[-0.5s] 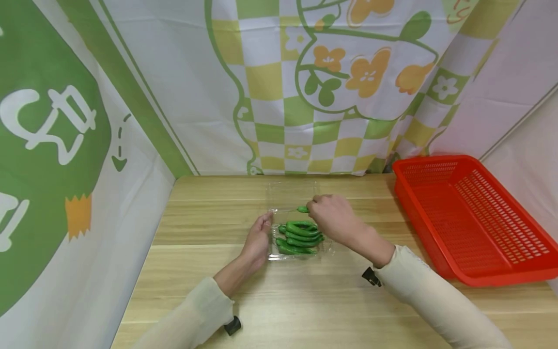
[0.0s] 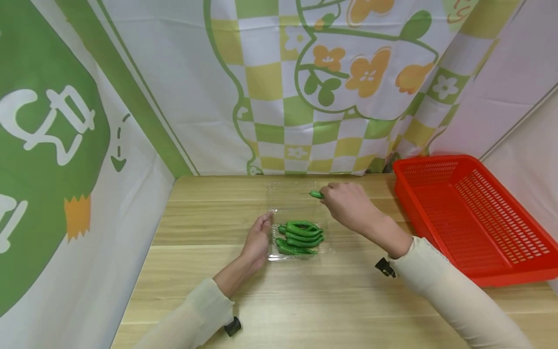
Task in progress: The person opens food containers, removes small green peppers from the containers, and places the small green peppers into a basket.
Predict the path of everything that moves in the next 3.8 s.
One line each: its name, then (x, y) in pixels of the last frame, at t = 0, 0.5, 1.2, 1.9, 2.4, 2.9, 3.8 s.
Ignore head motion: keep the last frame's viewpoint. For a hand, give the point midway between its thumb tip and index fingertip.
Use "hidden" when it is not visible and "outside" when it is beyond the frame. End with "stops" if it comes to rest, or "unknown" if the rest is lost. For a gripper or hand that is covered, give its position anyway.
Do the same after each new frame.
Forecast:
small green pepper: (319, 195) (341, 170) (384, 145) (427, 139) (444, 148) (451, 164) (445, 187)
right hand: (317, 201) (338, 178) (371, 154) (409, 145) (429, 154) (438, 166) (431, 185)

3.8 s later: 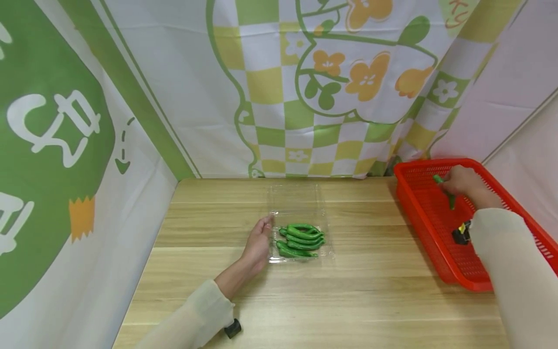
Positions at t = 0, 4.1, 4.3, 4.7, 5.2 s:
small green pepper: (446, 190) (430, 215) stops
right hand: (432, 189) (413, 190) (411, 189) (403, 183) (385, 181)

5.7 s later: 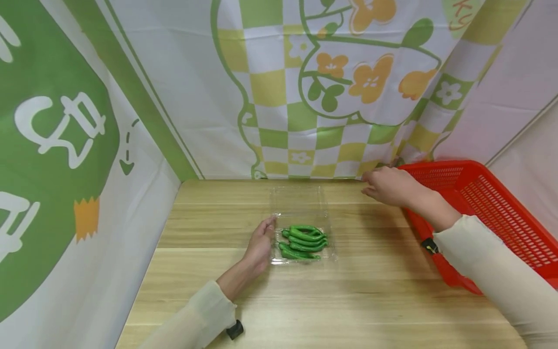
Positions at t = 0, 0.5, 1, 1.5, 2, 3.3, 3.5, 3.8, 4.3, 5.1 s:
small green pepper: (305, 237) (305, 237) (305, 237) (305, 237) (305, 237) (295, 233) (294, 233) (295, 232) (296, 227) (311, 209)
right hand: (355, 189) (330, 201) (314, 211) (304, 224) (300, 235) (292, 237) (293, 236) (294, 235) (296, 231) (307, 215)

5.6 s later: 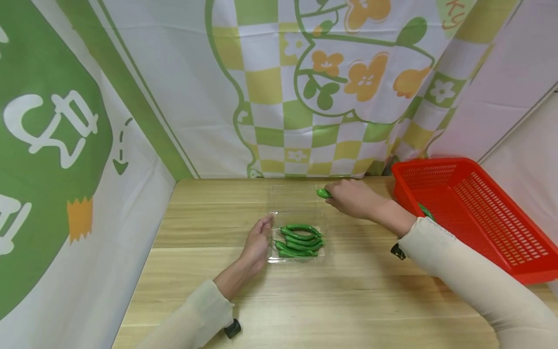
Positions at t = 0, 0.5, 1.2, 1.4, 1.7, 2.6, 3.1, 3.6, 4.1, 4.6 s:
small green pepper: (324, 194) (343, 182) (377, 165) (387, 161) (400, 157) (430, 161) (437, 172) (436, 181) (431, 189) (427, 196)
right hand: (321, 202) (339, 189) (370, 173) (379, 170) (389, 165) (420, 168) (428, 178) (427, 187) (421, 196) (417, 203)

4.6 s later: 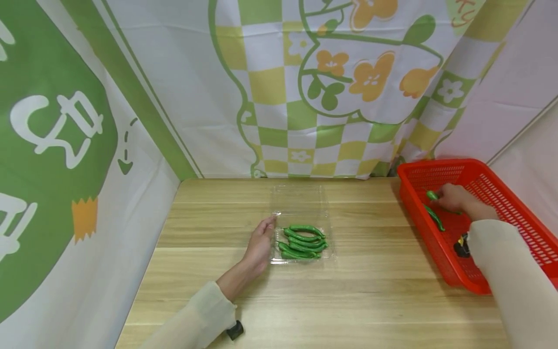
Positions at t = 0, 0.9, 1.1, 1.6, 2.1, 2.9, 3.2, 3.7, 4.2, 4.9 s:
small green pepper: (434, 198) (436, 209) stops

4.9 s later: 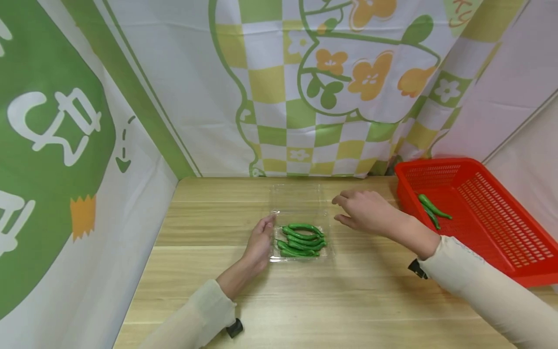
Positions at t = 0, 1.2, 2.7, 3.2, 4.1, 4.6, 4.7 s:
small green pepper: (303, 241) (303, 241) (293, 237) (292, 237) (294, 236) (297, 230) (298, 229)
right hand: (328, 210) (299, 240) (292, 249) (291, 247) (292, 240) (294, 236) (294, 234)

